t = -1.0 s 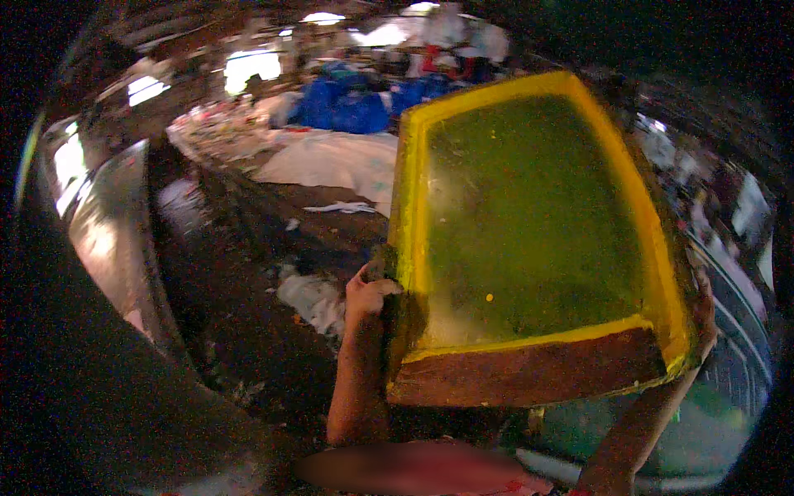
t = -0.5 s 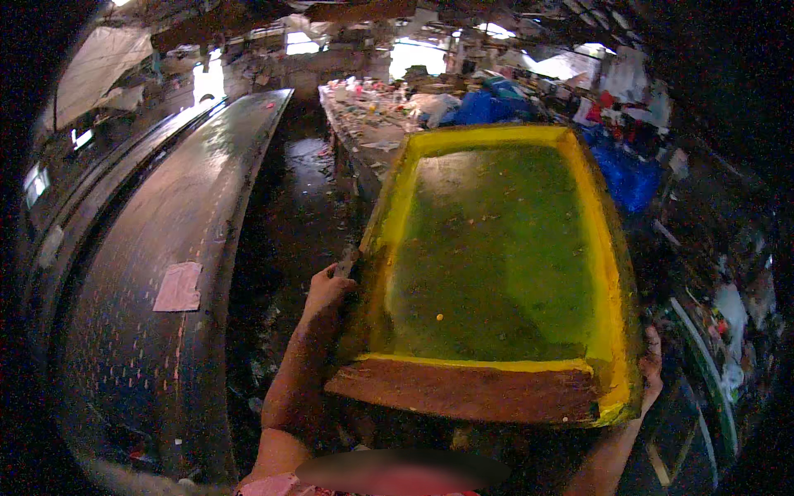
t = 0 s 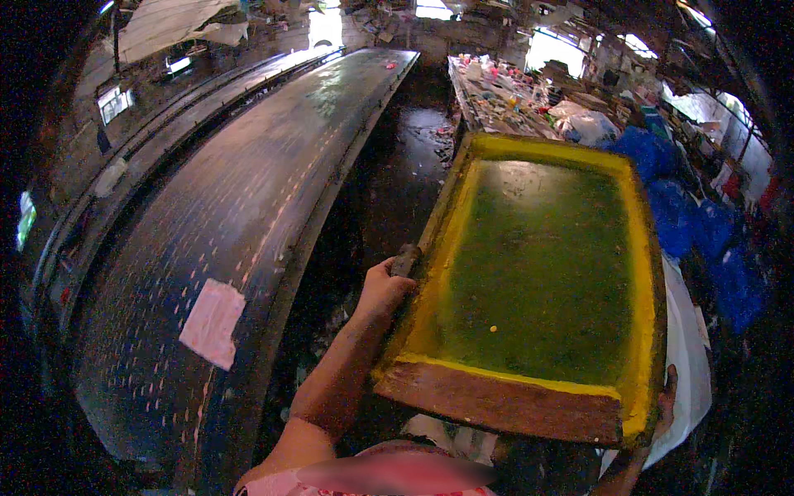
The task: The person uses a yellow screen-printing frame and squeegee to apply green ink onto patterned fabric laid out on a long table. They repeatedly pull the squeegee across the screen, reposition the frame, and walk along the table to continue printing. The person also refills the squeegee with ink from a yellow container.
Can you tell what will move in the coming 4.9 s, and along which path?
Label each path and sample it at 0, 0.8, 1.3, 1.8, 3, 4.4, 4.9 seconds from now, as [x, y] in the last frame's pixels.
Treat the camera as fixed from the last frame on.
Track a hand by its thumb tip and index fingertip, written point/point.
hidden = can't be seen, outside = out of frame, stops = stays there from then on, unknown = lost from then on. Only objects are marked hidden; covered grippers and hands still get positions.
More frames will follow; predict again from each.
yellow screen-printing frame with wooden squeegee: [536, 283] [395, 112] [390, 92] [391, 74] [414, 56] [430, 47] [442, 44]
left hand: [415, 287]/[415, 266] [313, 140]/[311, 136] [330, 110]/[315, 112] [352, 84]/[341, 83] [390, 58]/[386, 58] [407, 48]/[403, 47] [425, 42]/[424, 41]
right hand: [663, 394]/[667, 364] [469, 132]/[465, 123] [440, 97]/[437, 94] [428, 80]/[425, 77] [434, 59]/[432, 58] [444, 49]/[443, 48] [452, 49]/[453, 49]

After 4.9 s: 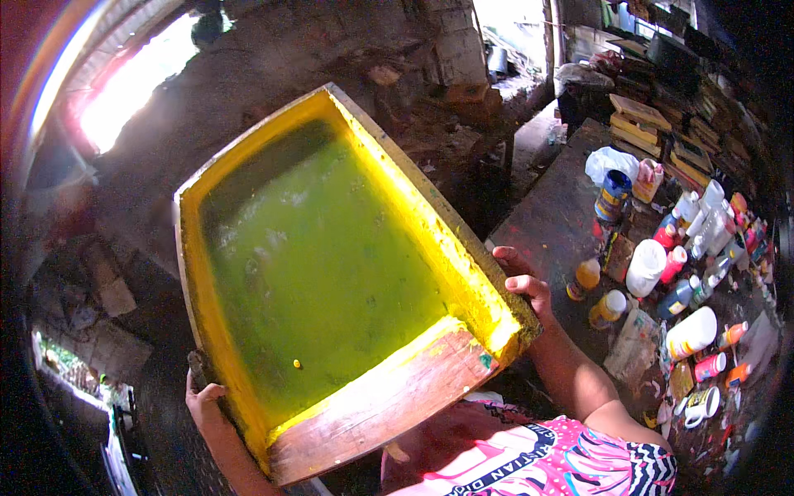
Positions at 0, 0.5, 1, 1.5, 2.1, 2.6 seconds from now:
yellow screen-printing frame with wooden squeegee: [333, 279] [316, 240] [384, 118] [445, 123] [424, 142] [407, 158]
left hand: [217, 385]/[202, 357] [193, 330]/[183, 300] [267, 143]/[273, 123] [345, 160]/[348, 140] [308, 233]/[298, 208] [308, 289]/[277, 276]
right hand: [513, 284]/[491, 252] [491, 267]/[477, 233] [659, 213]/[651, 156] [685, 200]/[688, 171] [640, 195]/[622, 153] [605, 150]/[583, 116]

